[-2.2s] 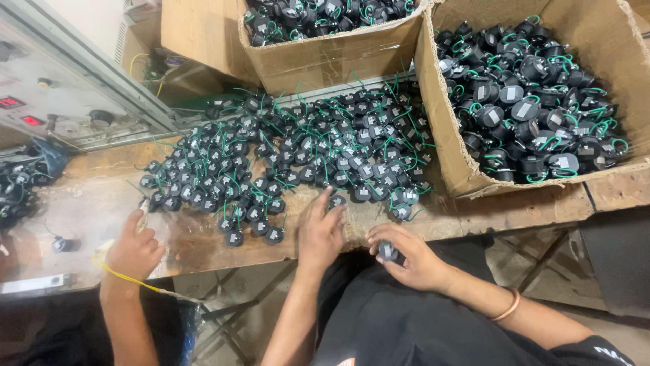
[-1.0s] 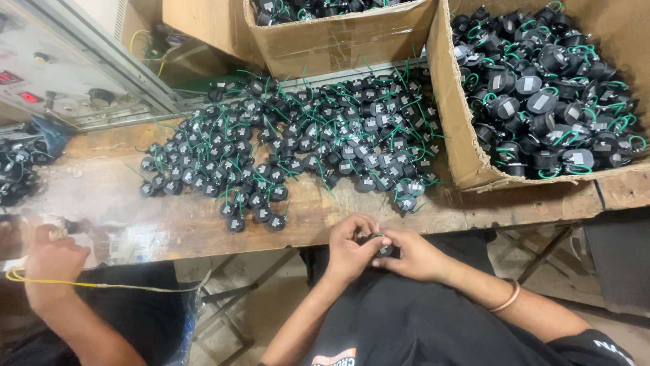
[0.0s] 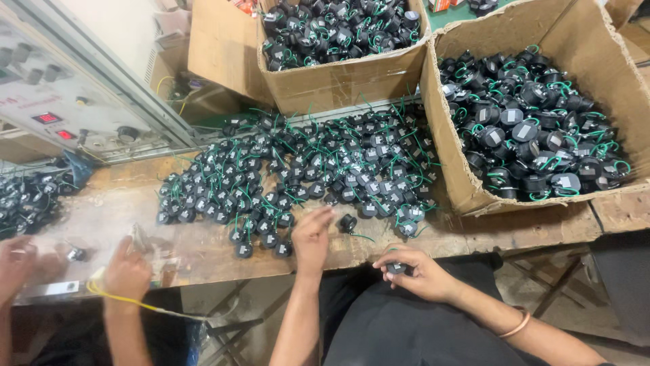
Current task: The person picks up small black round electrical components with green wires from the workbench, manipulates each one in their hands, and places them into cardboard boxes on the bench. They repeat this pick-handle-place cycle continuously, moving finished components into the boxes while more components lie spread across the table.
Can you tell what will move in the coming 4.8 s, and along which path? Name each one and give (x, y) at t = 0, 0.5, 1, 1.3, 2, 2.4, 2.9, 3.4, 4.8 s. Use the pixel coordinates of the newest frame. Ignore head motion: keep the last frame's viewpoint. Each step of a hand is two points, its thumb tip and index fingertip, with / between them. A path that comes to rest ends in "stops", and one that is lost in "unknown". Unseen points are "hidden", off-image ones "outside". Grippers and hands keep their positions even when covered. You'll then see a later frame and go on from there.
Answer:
black round component with green wire: hidden (390, 256) (391, 277) (387, 277) (387, 283) (395, 278) (405, 267) (410, 262) (499, 222)
black round component with green wire: (347, 223) (347, 223) (347, 223) (347, 223) (347, 223) (347, 223) (332, 225) (323, 228) (464, 212)
left hand: (326, 221)/(333, 209) (373, 235)/(376, 234) (379, 258)/(380, 250) (378, 255)/(374, 251) (389, 278)/(376, 273) (337, 229)/(328, 214) (337, 238)/(333, 227) (331, 239)/(334, 229) (256, 269)/(251, 265)
right hand: (388, 276)/(376, 269) (383, 274)/(378, 237) (394, 290)/(374, 264) (390, 291)/(375, 259) (374, 300)/(367, 268) (375, 298)/(387, 282) (381, 279)/(385, 268) (384, 274)/(382, 258) (469, 232)/(460, 207)

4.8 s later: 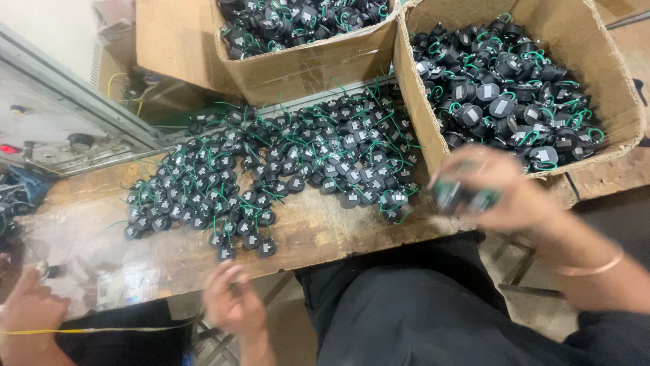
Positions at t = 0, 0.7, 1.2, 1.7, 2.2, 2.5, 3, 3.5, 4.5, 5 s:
black round component with green wire: (266, 248) (288, 221) (303, 233) (341, 250) (372, 263) (381, 252) (378, 263) hidden hidden hidden
black round component with green wire: hidden hidden hidden hidden (303, 235) (303, 235) (281, 240) (369, 265) (369, 259) (374, 256)
black round component with green wire: hidden hidden hidden hidden hidden hidden hidden (289, 208) (289, 208) (278, 223)
left hand: (243, 271)/(236, 267) (285, 226)/(261, 213) (303, 235)/(295, 216) (331, 230)/(326, 222) (369, 253)/(356, 249) (324, 247)/(318, 245) (292, 230)/(285, 225) (369, 246)/(365, 242) (283, 233)/(276, 214) (261, 225)/(253, 216)
right hand: (453, 212)/(443, 189) (475, 49)/(478, 47) (374, 295)/(364, 288) (370, 271)/(357, 225) (371, 273)/(367, 255) (371, 266)/(373, 248) (372, 271)/(362, 259) (369, 281)/(357, 255) (368, 273)/(353, 250) (368, 263)/(354, 259)

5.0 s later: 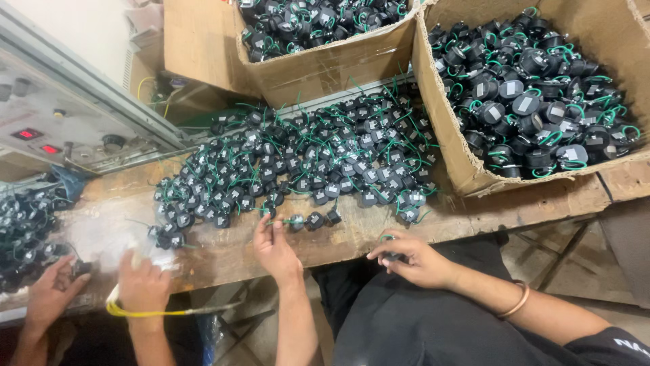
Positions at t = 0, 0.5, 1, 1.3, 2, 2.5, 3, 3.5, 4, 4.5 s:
black round component with green wire: (296, 222) (310, 251) (310, 246) (307, 246) (324, 252) (373, 254) (375, 260) (379, 269) (394, 268) (394, 253)
black round component with green wire: (315, 220) (315, 220) (315, 220) (315, 220) (315, 220) (315, 220) (315, 220) (315, 220) (323, 237) (372, 255)
left hand: (278, 223)/(271, 214) (291, 249)/(285, 240) (290, 246)/(284, 242) (287, 248)/(280, 246) (300, 251)/(295, 248) (359, 245)/(358, 244) (383, 266)/(364, 260) (365, 266)/(359, 264) (331, 238)/(323, 226) (368, 250)/(367, 242)
right hand: (385, 264)/(371, 259) (384, 262)/(374, 241) (383, 262)/(373, 241) (384, 261)/(373, 239) (382, 266)/(370, 239) (376, 278)/(364, 240) (377, 284)/(367, 260) (377, 287)/(372, 263) (377, 288)/(388, 272) (378, 271)/(369, 240)

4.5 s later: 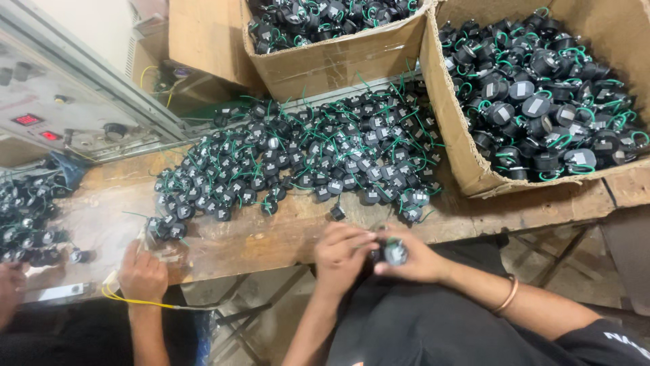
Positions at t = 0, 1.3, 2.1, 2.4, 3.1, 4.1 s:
black round component with green wire: (395, 252) (420, 233) (420, 241) (423, 242) (532, 137) hidden
black round component with green wire: (377, 253) (402, 222) (403, 233) (406, 233) (507, 122) hidden
black round component with green wire: (337, 213) (328, 220) (388, 247) (389, 241) (488, 136) hidden
left hand: (368, 248)/(367, 240) (323, 224)/(326, 215) (378, 237)/(375, 230) (387, 242)/(375, 242) (294, 210)/(290, 209) (309, 220)/(303, 210)
right hand: (378, 269)/(370, 238) (402, 239)/(393, 215) (398, 252)/(390, 226) (396, 250)/(393, 229) (482, 147)/(494, 122) (352, 247)/(339, 218)

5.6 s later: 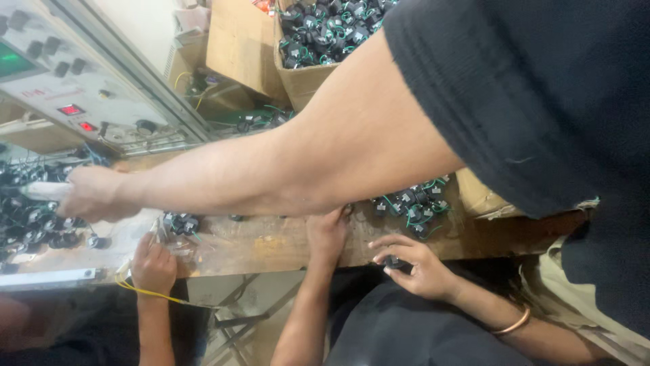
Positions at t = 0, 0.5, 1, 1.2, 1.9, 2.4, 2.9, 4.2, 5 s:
black round component with green wire: hidden (388, 258) (396, 254) (399, 252) (403, 248) hidden hidden hidden hidden
black round component with green wire: hidden hidden hidden hidden (320, 227) (388, 258) (419, 242) hidden hidden
black round component with green wire: hidden hidden hidden hidden hidden hidden hidden (401, 248) (409, 259)
left hand: (348, 209)/(346, 202) (384, 240)/(386, 232) (372, 243)/(363, 239) (342, 210)/(332, 202) (325, 225)/(317, 205) (375, 251)/(373, 245) (326, 225)/(325, 225) (388, 253)/(386, 245) (338, 214)/(327, 199)
right hand: (388, 271)/(377, 260) (381, 271)/(372, 245) (378, 278)/(372, 258) (383, 268)/(378, 247) (389, 257)/(380, 238) (383, 277)/(379, 246) (405, 267)/(405, 247) (393, 262)/(391, 252) (399, 268)/(392, 249)

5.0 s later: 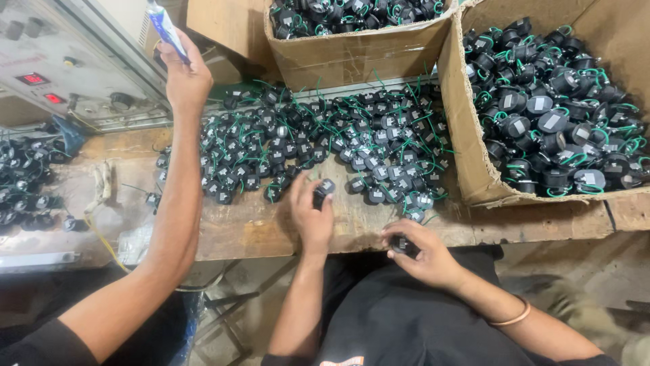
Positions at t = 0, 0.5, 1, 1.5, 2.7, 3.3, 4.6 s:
black round component with green wire: (324, 189) (299, 202) (322, 201) (322, 201) (313, 210) (388, 244) (412, 243)
black round component with green wire: hidden (280, 224) (302, 200) (383, 250) (397, 235) (401, 244) (396, 241)
left hand: (331, 198)/(320, 183) (286, 220)/(272, 198) (294, 195)/(292, 187) (375, 234)/(382, 229) (322, 207)/(318, 194) (377, 255)/(375, 244) (332, 208)/(328, 193)
right hand: (392, 253)/(385, 235) (390, 251)/(385, 230) (389, 249)/(384, 228) (378, 264)/(370, 239) (386, 251)/(385, 207) (381, 258)/(378, 235) (386, 258)/(392, 241)

